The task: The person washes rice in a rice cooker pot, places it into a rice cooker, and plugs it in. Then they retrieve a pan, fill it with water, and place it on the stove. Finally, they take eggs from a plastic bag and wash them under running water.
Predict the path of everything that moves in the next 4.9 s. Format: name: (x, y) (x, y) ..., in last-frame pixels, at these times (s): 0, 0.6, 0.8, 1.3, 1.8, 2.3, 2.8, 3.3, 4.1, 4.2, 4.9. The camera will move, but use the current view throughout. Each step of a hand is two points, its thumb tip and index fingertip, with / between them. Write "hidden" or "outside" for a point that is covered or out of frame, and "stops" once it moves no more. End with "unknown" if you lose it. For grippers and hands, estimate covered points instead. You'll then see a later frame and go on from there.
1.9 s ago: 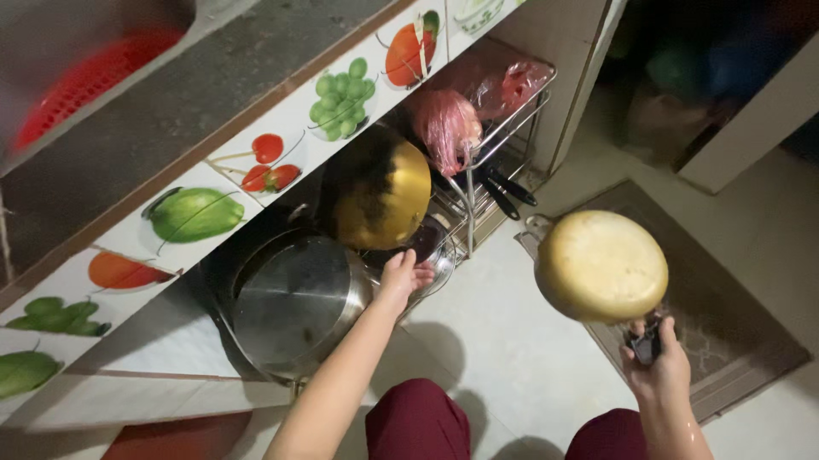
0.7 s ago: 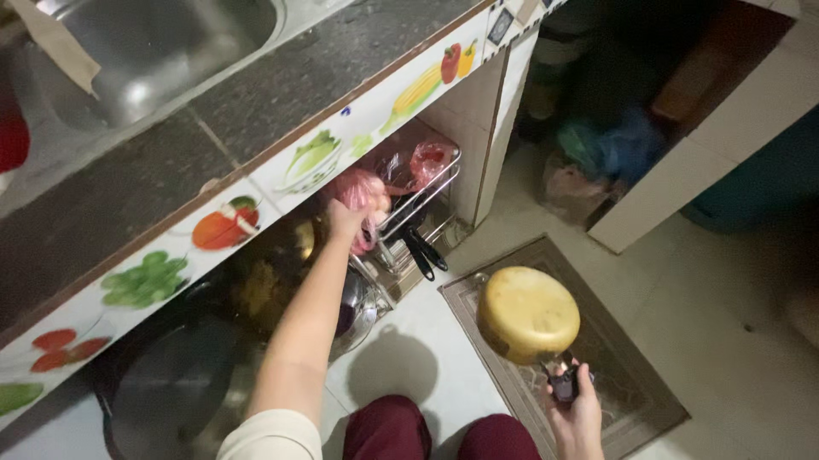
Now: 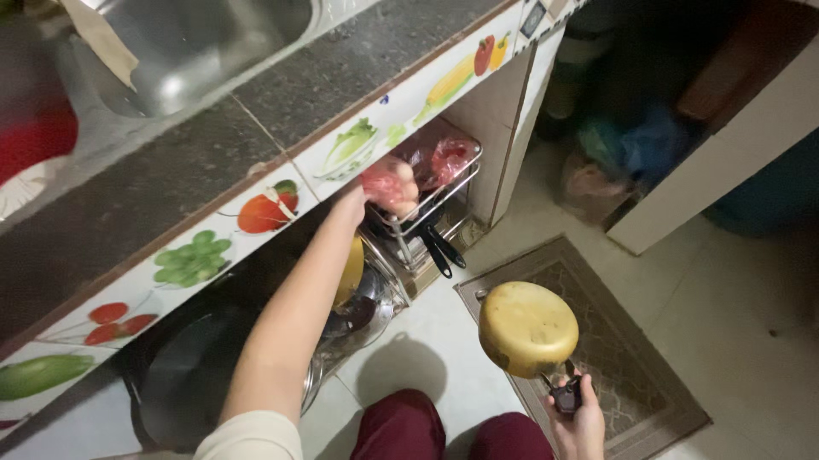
yellow pot with black handle: (527, 328) (560, 326) (602, 310) (733, 195) (736, 145) outside outside outside outside outside (166, 63)
pink plastic bag of eggs: (390, 187) (452, 247) (514, 234) outside outside outside outside outside outside stops
left hand: (365, 167)/(372, 164) (420, 209)/(434, 195) (480, 181)/(500, 171) outside outside outside outside outside (57, 24)/(37, 39) (77, 19)/(48, 22) (98, 22)/(148, 84)
right hand: (590, 378)/(577, 373) (621, 389)/(604, 382) (657, 379)/(637, 375) (818, 259)/(781, 248) (786, 156)/(749, 155) outside outside outside outside outside (146, 34)/(180, 57)

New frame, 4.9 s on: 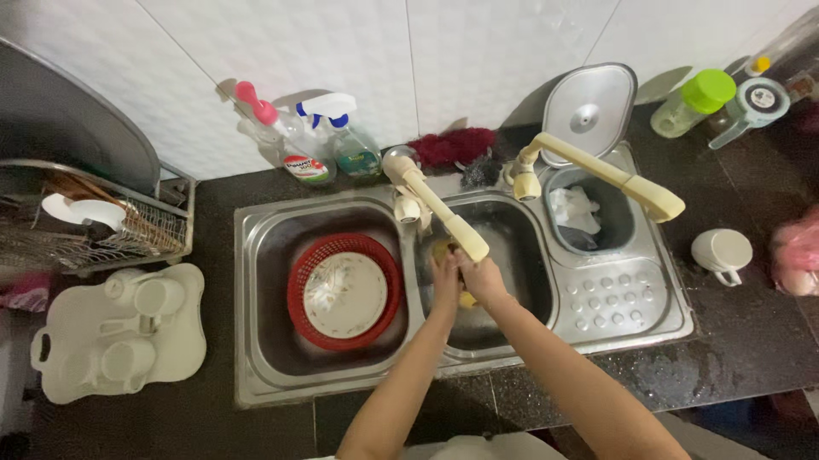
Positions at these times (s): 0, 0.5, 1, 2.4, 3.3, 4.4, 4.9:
yellow pot with black handle: (457, 271) (470, 265) (467, 289) (455, 271) (544, 263) (481, 278) (492, 281)
left hand: (441, 253)/(434, 249) (441, 275)/(432, 251) (449, 303)/(444, 302) (392, 236)/(397, 233) (443, 297)/(442, 279) (458, 341)/(452, 306) (454, 330)/(439, 280)
right hand: (457, 256)/(463, 259) (486, 348)/(477, 320) (518, 313)/(508, 315) (538, 279)/(529, 281) (547, 330)/(552, 310) (563, 309)/(537, 310) (575, 317)/(545, 320)

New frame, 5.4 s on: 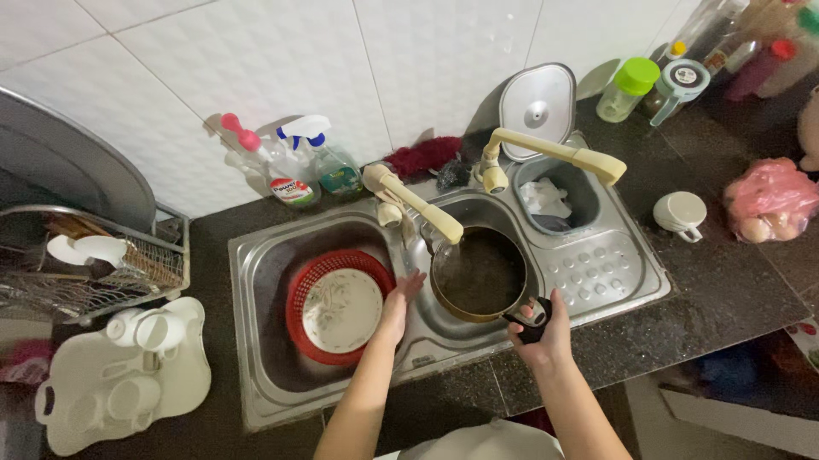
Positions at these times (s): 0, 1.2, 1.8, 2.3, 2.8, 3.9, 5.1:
yellow pot with black handle: (479, 273) (474, 275) (471, 284) (462, 284) (456, 285) (444, 283) (446, 270)
left hand: (403, 275)/(419, 268) (435, 260)/(424, 249) (439, 275)/(419, 256) (434, 280)/(408, 258) (426, 283)/(402, 261) (414, 280)/(390, 258) (384, 248)/(392, 246)
right hand: (559, 290)/(536, 299) (555, 292)/(548, 284) (545, 296)/(551, 284) (534, 294)/(542, 284) (524, 294)/(529, 282) (513, 292)/(519, 278) (532, 265)/(512, 270)

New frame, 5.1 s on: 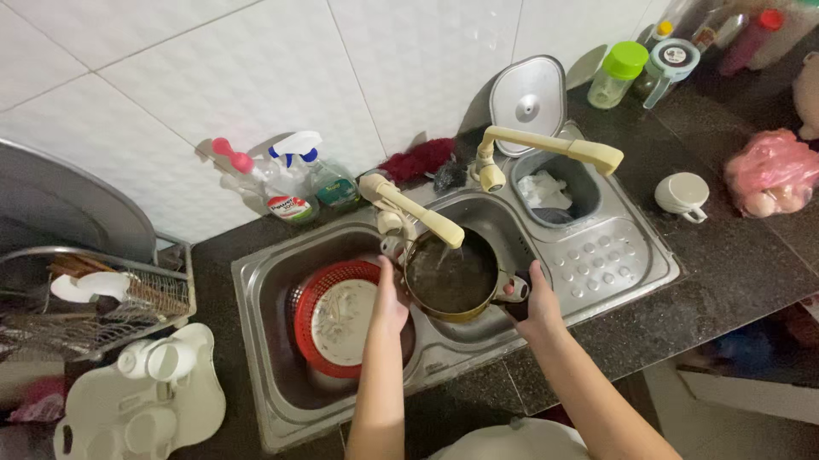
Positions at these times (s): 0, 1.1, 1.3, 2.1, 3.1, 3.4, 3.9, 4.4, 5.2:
yellow pot with black handle: (450, 273) (466, 266) (468, 265) (470, 269) (666, 298) outside outside outside outside
left hand: (386, 257)/(394, 253) (386, 226)/(400, 225) (389, 227)/(402, 224) (390, 224)/(389, 223) (587, 254)/(597, 259) (816, 243)/outside outside outside outside
right hand: (536, 262)/(517, 268) (554, 271)/(536, 272) (556, 270)/(538, 271) (556, 270)/(540, 272) (787, 325)/(765, 328) outside outside outside outside

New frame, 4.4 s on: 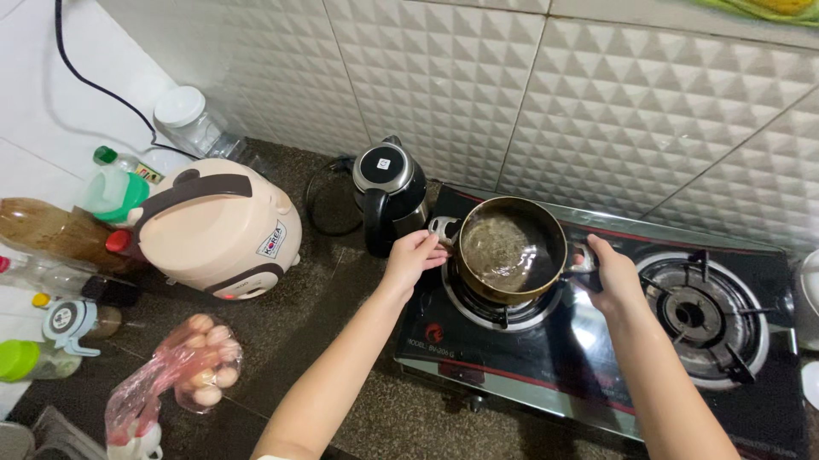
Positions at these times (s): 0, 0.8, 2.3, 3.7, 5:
pink plastic bag of eggs: (187, 368) (187, 368) (185, 367) (184, 401) (233, 386)
left hand: (434, 235)/(442, 241) (380, 230)/(383, 236) (136, 401)/(133, 390) (80, 455)/(60, 427) (205, 412)/(208, 407)
right hand: (592, 238)/(585, 244) (616, 254)/(600, 245) (163, 439)/(165, 381) (205, 380)/(220, 358) (243, 406)/(240, 395)

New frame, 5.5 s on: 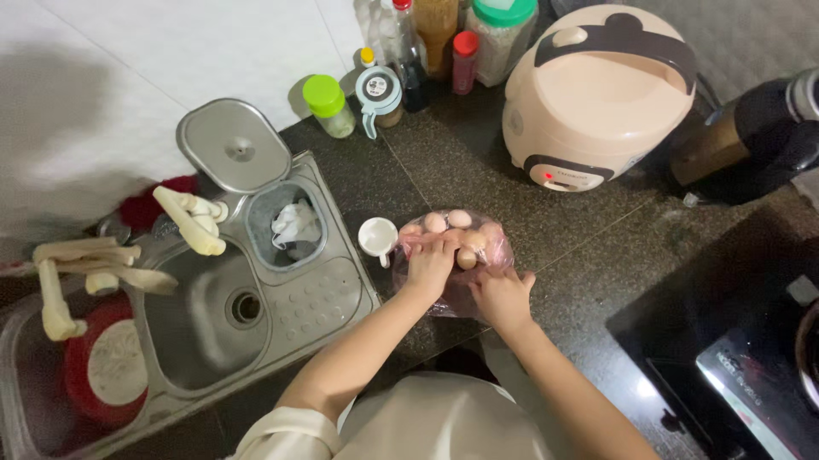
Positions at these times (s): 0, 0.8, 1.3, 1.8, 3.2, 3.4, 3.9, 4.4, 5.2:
pink plastic bag of eggs: (456, 256) (437, 268) (366, 284) stops
cream tap knob: (101, 284) (101, 284) (120, 276) (121, 278) (121, 278) (121, 278) (121, 278) (135, 271) (98, 282)
pale egg: hidden (222, 332) (190, 316) (162, 303) (178, 324) (175, 321) (169, 316) (159, 286) hidden
dark steel wool scrubber: hidden (170, 224) (170, 224) (167, 220) hidden (126, 333) (181, 325) (186, 337) (192, 345)
left hand: (445, 255)/(447, 243) (224, 324)/(216, 313) (143, 271)/(131, 271) (139, 285)/(165, 280) (161, 314)/(178, 308) (156, 310)/(174, 303) (156, 304)/(168, 295) (132, 275)/(158, 268) (117, 280)/(116, 284)
right hand: (474, 284)/(484, 285) (365, 274)/(366, 266) (216, 347)/(217, 334) (186, 254)/(167, 223) (131, 324)/(144, 304) (122, 331)/(139, 315) (182, 305)/(187, 309) (191, 327)/(191, 326) (200, 332)/(200, 329)

